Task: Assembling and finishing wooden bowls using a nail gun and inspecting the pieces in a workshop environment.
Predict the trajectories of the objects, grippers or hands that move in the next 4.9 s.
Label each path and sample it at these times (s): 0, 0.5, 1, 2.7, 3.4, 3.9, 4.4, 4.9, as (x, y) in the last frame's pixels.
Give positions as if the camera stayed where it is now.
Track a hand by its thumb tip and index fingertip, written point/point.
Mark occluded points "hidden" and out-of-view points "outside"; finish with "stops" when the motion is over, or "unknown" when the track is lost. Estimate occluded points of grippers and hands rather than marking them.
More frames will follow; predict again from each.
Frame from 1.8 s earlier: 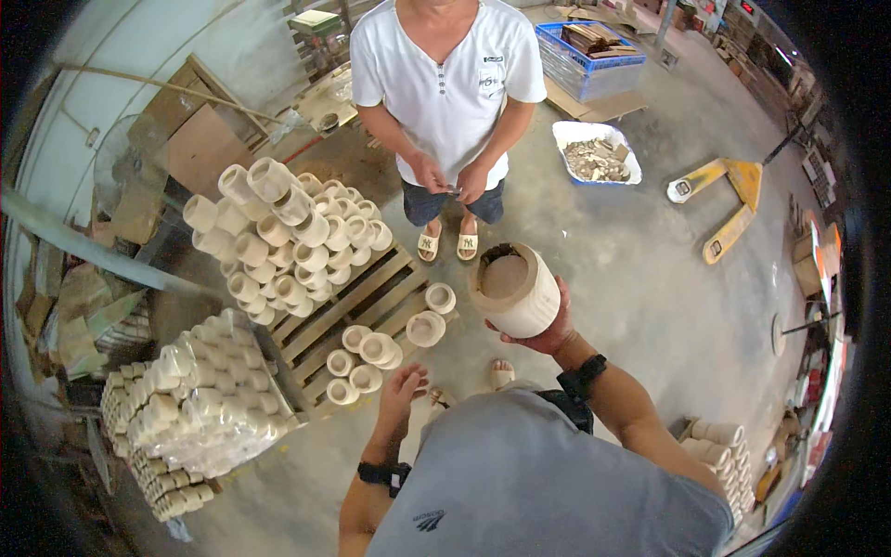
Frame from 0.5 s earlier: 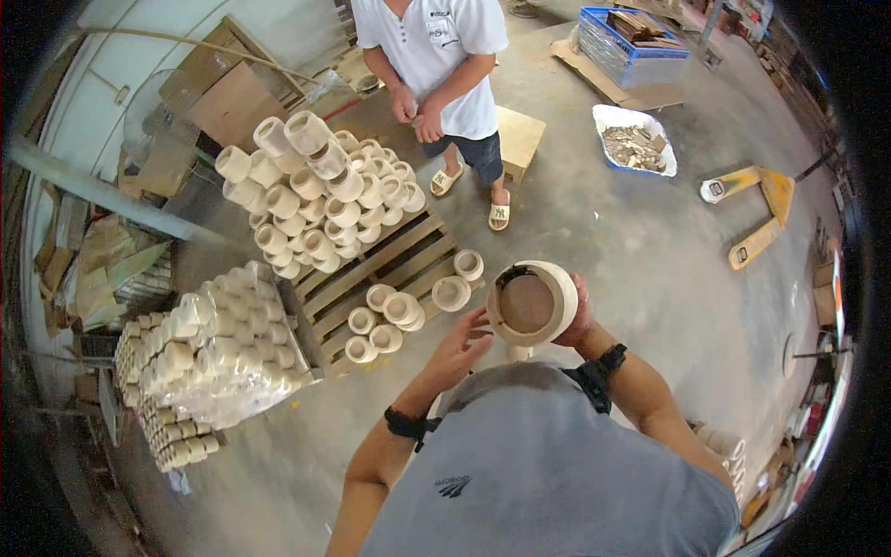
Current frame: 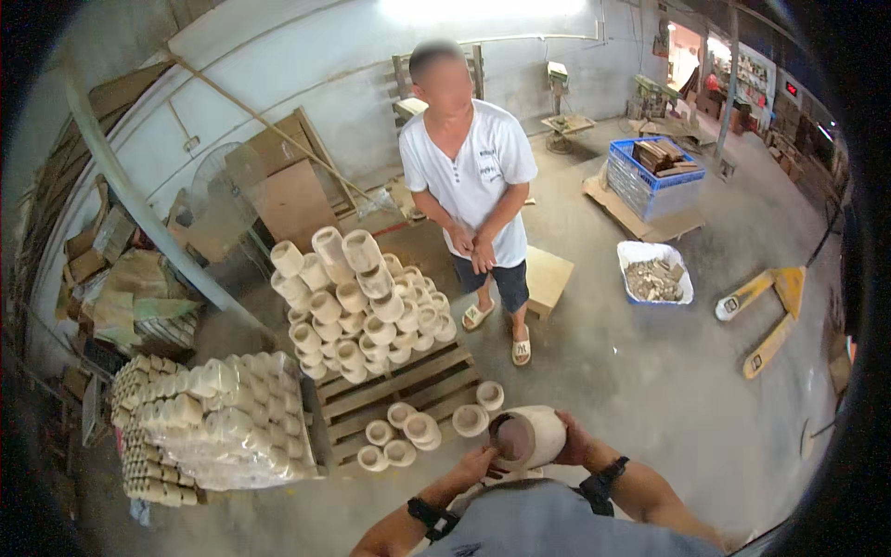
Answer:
wooden bowl with dark chipped rim: (526, 437) (505, 433) (517, 426) (506, 390) hidden hidden hidden hidden
left hand: (498, 447)/(504, 452) (488, 446)/(478, 428) (468, 452)/(467, 447) outside outside outside outside unknown
right hand: (556, 412)/(529, 421) (519, 446)/(527, 418) (533, 430)/(534, 441) (541, 435)/(548, 437) (417, 442)/(416, 435) (308, 543)/(313, 539) outside unknown

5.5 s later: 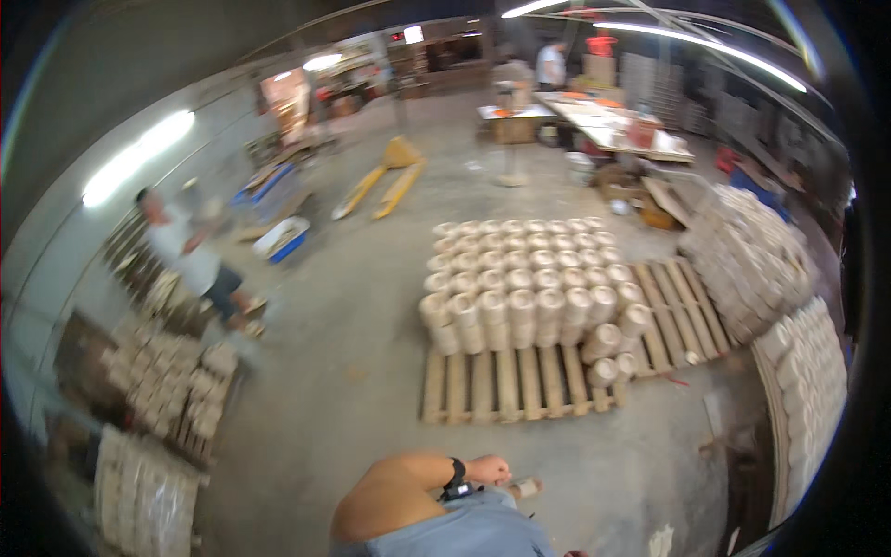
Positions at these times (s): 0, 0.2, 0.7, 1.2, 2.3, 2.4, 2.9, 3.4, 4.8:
left hand: (510, 478)/(502, 483) (558, 477)/(550, 484) (606, 486)/(598, 484) (672, 482)/(658, 478) (733, 539)/(726, 535) (733, 546)/(726, 541) unknown
right hand: (568, 555)/(570, 552) outside outside outside unknown

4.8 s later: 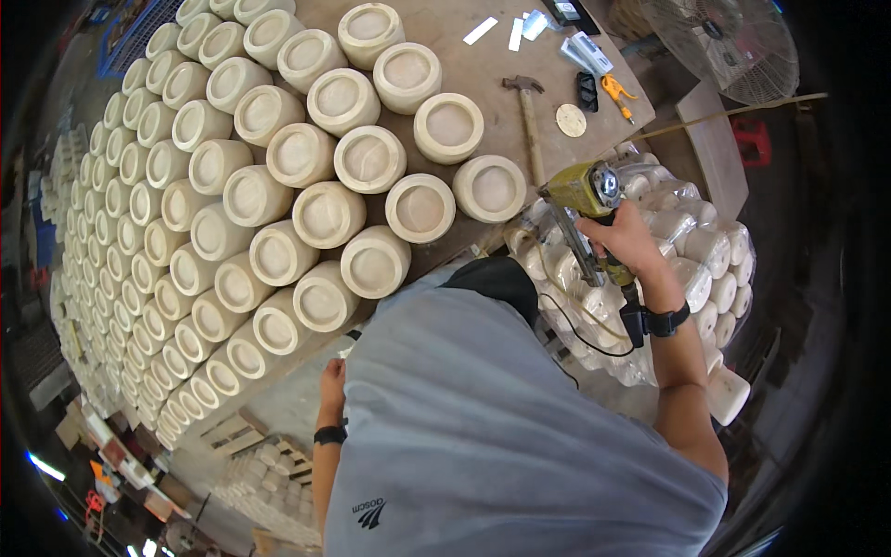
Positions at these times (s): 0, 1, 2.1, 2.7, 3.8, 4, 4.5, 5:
yellow-green pneumatic nail gun: (585, 206) (455, 187) (467, 221) (391, 257) hidden hidden hidden (355, 283)
left hand: (344, 364)/(346, 365) (368, 370)/(369, 368) (376, 377)/(378, 377) (378, 371)/(379, 371) (398, 353)/(404, 353) (397, 345)/(403, 345) (417, 339)/(423, 340) (449, 354)/(440, 354)
right hand: (580, 223)/(585, 224) (482, 208)/(488, 191) (498, 233)/(502, 220) (431, 259)/(435, 238) (283, 301)/(286, 268) (285, 299)/(287, 268) (290, 294)/(296, 265) (367, 262)/(382, 231)

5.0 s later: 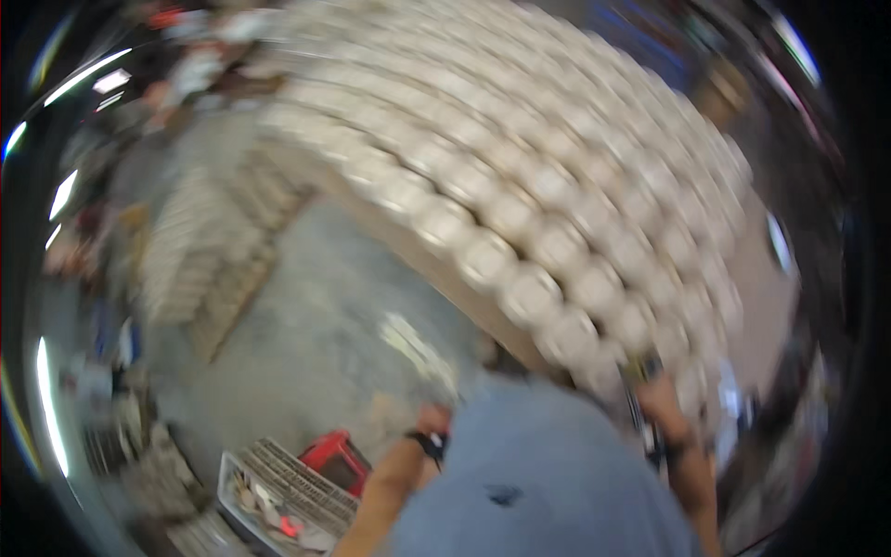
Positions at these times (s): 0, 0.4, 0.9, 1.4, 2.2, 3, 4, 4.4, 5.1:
yellow-green pneumatic nail gun: (642, 382) (633, 401) (611, 401) (638, 383) (668, 329) (645, 333) (710, 379) (698, 385) (704, 362)
left hand: (445, 428)/(441, 419) (437, 403)/(432, 407) (443, 387)/(442, 396) (441, 402)/(440, 408) (436, 405)/(436, 411) (437, 404)/(439, 408) (452, 315)/(450, 294) (510, 339)/(512, 282) (529, 306)/(529, 264)
right hand: (624, 375)/(632, 374) (624, 417)/(630, 408) (609, 419)/(615, 415) (631, 396)/(636, 390) (661, 340)/(664, 344) (642, 346)/(647, 355) (701, 386)/(699, 395) (690, 394)/(689, 404) (697, 372)/(697, 370)

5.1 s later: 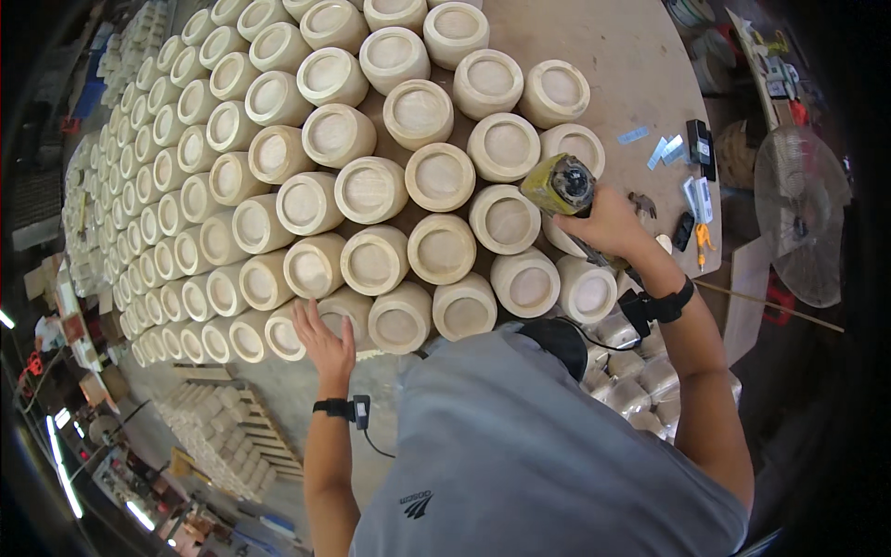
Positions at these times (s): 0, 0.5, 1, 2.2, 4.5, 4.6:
yellow-green pneumatic nail gun: (562, 194) (517, 157) (587, 156) (548, 127) (523, 76) (524, 75)
left hand: (349, 320)/(311, 299) (358, 312)/(326, 288) (354, 317)/(323, 292) (351, 318)/(320, 293) unknown
right hand: (560, 221)/(564, 206) (512, 181)/(527, 172) (582, 177)/(597, 190) (541, 147)/(556, 142) (523, 95)/(543, 104) (524, 94)/(544, 104)

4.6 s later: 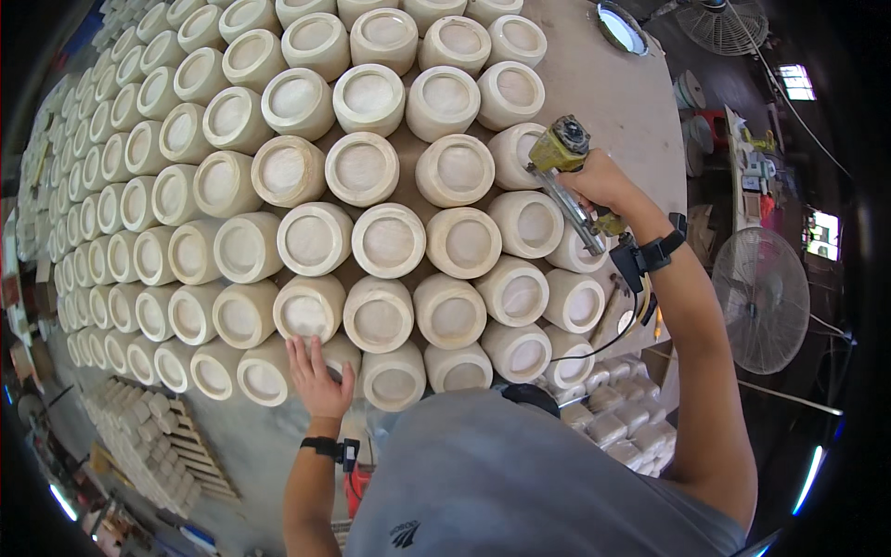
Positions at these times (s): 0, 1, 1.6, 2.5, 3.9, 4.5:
yellow-green pneumatic nail gun: (564, 159) (498, 138) (491, 167) (430, 202) (415, 278) (414, 301)
left hand: (343, 366)/(313, 337) (350, 362)/(319, 332) (356, 356)/(324, 326) (361, 351)/(328, 322) (360, 341)/(327, 312) (350, 335)/(326, 310)
right hand: (559, 177)/(574, 191) (494, 160)/(514, 163) (490, 194)/(507, 189) (430, 232)/(449, 213) (414, 300)/(426, 280) (419, 324)/(434, 301)

